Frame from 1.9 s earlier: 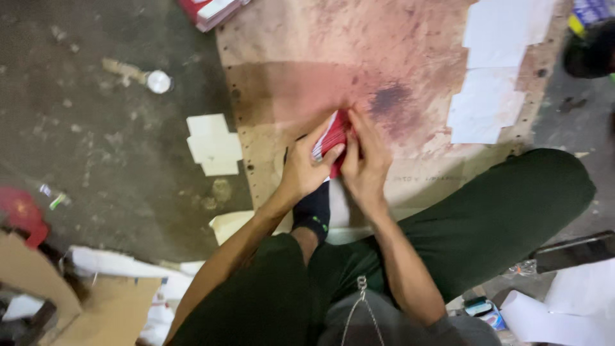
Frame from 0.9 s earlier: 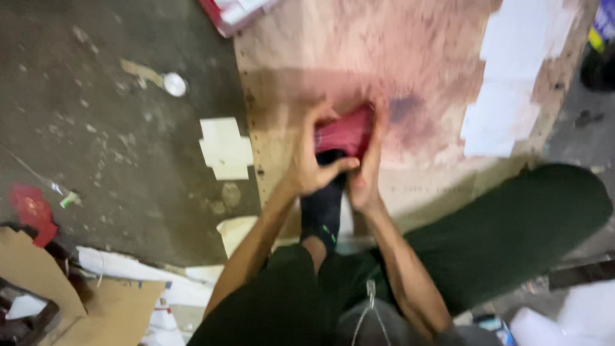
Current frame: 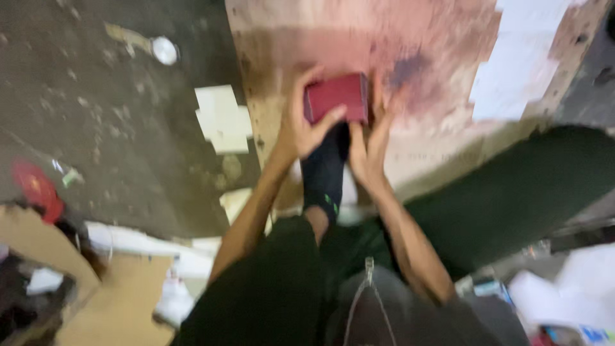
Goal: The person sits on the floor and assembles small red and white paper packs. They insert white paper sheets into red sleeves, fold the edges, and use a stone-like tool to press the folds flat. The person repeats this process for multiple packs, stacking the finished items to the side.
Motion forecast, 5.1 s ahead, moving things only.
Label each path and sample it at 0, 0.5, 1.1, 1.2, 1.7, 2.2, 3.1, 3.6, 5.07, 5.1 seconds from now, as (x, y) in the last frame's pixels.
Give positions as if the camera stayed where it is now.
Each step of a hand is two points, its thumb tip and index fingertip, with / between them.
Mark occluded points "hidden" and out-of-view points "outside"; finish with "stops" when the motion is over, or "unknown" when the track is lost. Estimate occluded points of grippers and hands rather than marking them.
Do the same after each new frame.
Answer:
left hand: (340, 120)/(320, 84) (346, 122)/(320, 85) (345, 109)/(320, 86) (344, 108)/(319, 88) (347, 120)/(322, 85) (341, 108)/(317, 84) (348, 121)/(327, 91) (343, 111)/(340, 100) (343, 122)/(333, 101) (342, 121)/(334, 100)
right hand: (350, 144)/(393, 113) (348, 131)/(402, 97) (344, 151)/(355, 127) (347, 148)/(357, 126) (348, 147)/(376, 114) (361, 130)/(371, 119) (385, 122)/(395, 98) (428, 130)/(436, 107) (376, 140)/(375, 127) (378, 139)/(376, 126)

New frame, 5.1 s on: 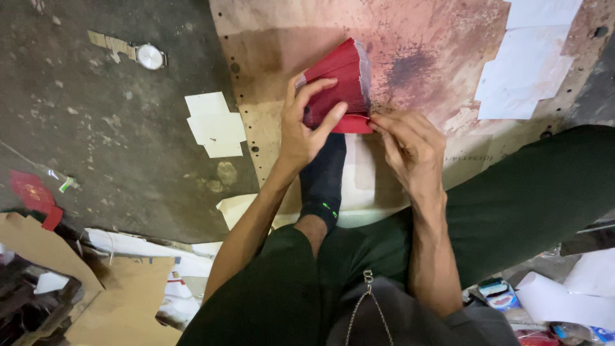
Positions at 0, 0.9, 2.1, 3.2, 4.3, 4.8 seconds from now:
stack of red and white paper sleeves: (338, 86) (339, 87) (341, 118) (347, 134) (337, 119) (359, 115)
left hand: (339, 110)/(329, 86) (332, 129)/(331, 81) (331, 113)/(335, 95) (330, 111)/(334, 103) (333, 132)/(334, 103) (336, 127)/(338, 107)
right hand: (379, 130)/(377, 115) (377, 117)/(375, 106) (347, 147)/(356, 107) (347, 138)/(382, 98) (359, 138)/(379, 92) (358, 113)/(370, 92)

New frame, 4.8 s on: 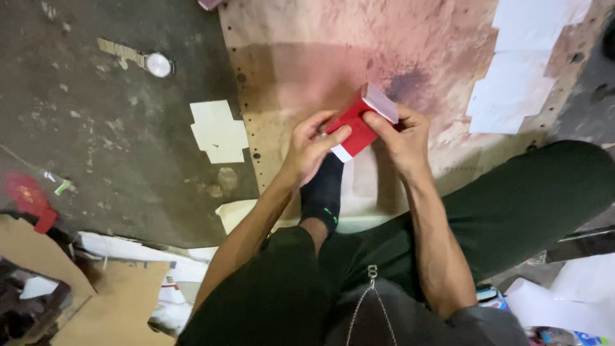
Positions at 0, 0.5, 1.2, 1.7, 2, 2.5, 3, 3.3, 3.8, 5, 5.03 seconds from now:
stack of red and white paper sleeves: (360, 123) (343, 134) (346, 124) (369, 84) (357, 80) (373, 54) (486, 4) outside (488, 8) (515, 5) (517, 4)
left hand: (338, 134)/(340, 116) (338, 128)/(343, 107) (343, 129)/(349, 109) (336, 113)/(340, 84) (323, 110)/(341, 69) (346, 72)/(362, 36) outside outside (449, 38)/(485, 0) (470, 37)/(498, 1) (471, 36)/outside
right hand: (360, 120)/(370, 102) (357, 130)/(366, 105) (359, 123)/(361, 95) (406, 98)/(421, 65) (381, 94)/(390, 52) (427, 50)/(465, 3) (442, 35)/outside (440, 35)/outside (489, 25)/outside outside outside

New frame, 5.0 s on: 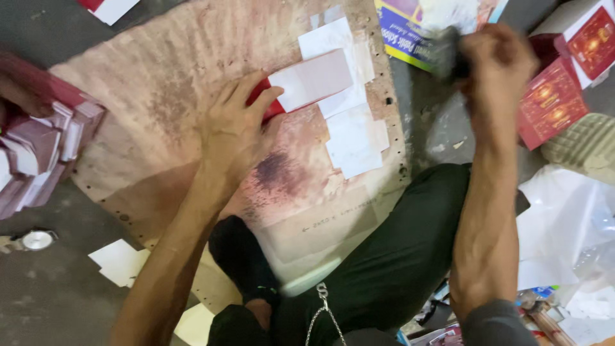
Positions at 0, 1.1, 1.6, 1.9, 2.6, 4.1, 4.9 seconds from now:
stack of red and white paper sleeves: (296, 86) (292, 89) (295, 88) (289, 92) (269, 100) (287, 86) (256, 89)
black stone-like tool with brown knob: (459, 54) (342, 89) (349, 71) (346, 66) (288, 68) (351, 96) (274, 66)
left hand: (277, 119)/(279, 90) (291, 118)/(247, 70) (291, 117)/(247, 63) (287, 131)/(240, 83) (287, 109)/(243, 59) (280, 103)/(238, 58) (278, 111)/(245, 65)
right hand: (484, 38)/(501, 35) (310, 95)/(330, 67) (331, 85)/(350, 50) (353, 95)/(356, 69) (289, 84)/(302, 46) (336, 91)/(348, 60) (279, 90)/(294, 52)

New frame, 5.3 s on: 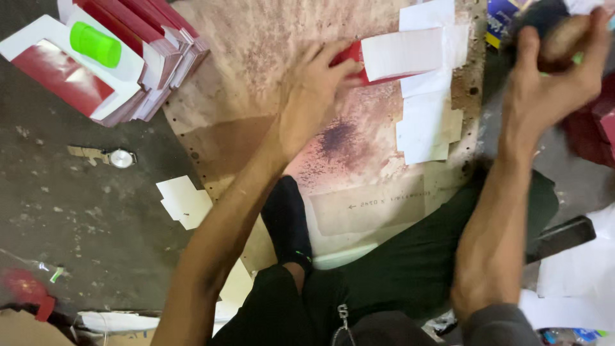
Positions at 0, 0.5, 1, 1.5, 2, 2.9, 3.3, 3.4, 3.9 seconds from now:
stack of red and white paper sleeves: (384, 58) (370, 78) (396, 58) (412, 70) (426, 66) (367, 85) (367, 85) (376, 59) (387, 46)
red and white paper sleeve: hidden hidden (560, 66) (526, 67) (486, 134) (277, 120) outside outside (59, 52)
red and white paper sleeve: hidden hidden hidden hidden hidden (220, 157) (117, 114) (100, 107) (44, 84)
black stone-like tool with brown knob: (553, 34) (530, 34) stops
left hand: (360, 84)/(358, 62) (363, 94)/(361, 31) (372, 73)/(371, 37) (370, 61)/(382, 35) (376, 64)/(392, 38) (223, 161)/(202, 118) outside outside (47, 81)/(28, 88)
right hand: (508, 57)/(567, 22) (365, 102)/(435, 30) (554, 85)/(557, 81) (526, 80)/(532, 77) (480, 144)/(486, 132) (289, 156)/(290, 119) (373, 55)/(375, 1) (395, 62)/(388, 14) (407, 52)/(409, 8)

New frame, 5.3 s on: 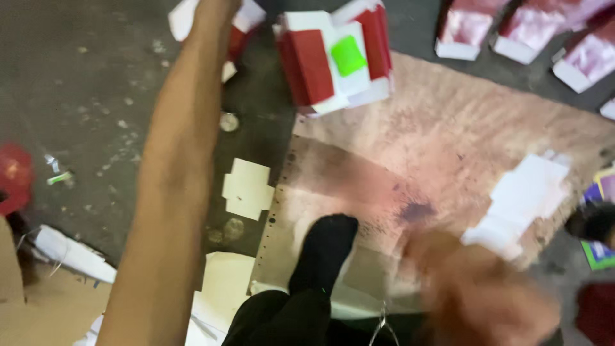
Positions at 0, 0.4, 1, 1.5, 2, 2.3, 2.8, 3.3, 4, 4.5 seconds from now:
small bright green container: (348, 55) (348, 55) (322, 55) (328, 57) stops
stack of red and white flat box blanks: (315, 62) (315, 62) (282, 71) (229, 89) (397, 210) (396, 202) (385, 208) (386, 201) (386, 200) (413, 216)
right hand: (491, 255)/(499, 245) (421, 195)/(428, 179) (317, 70)/(334, 35) (338, 103)/(368, 67) (398, 219)/(434, 199) (385, 211)/(425, 194) (382, 210)/(399, 202) (373, 226)/(385, 212) (410, 223)/(416, 224) (417, 226)/(423, 224)

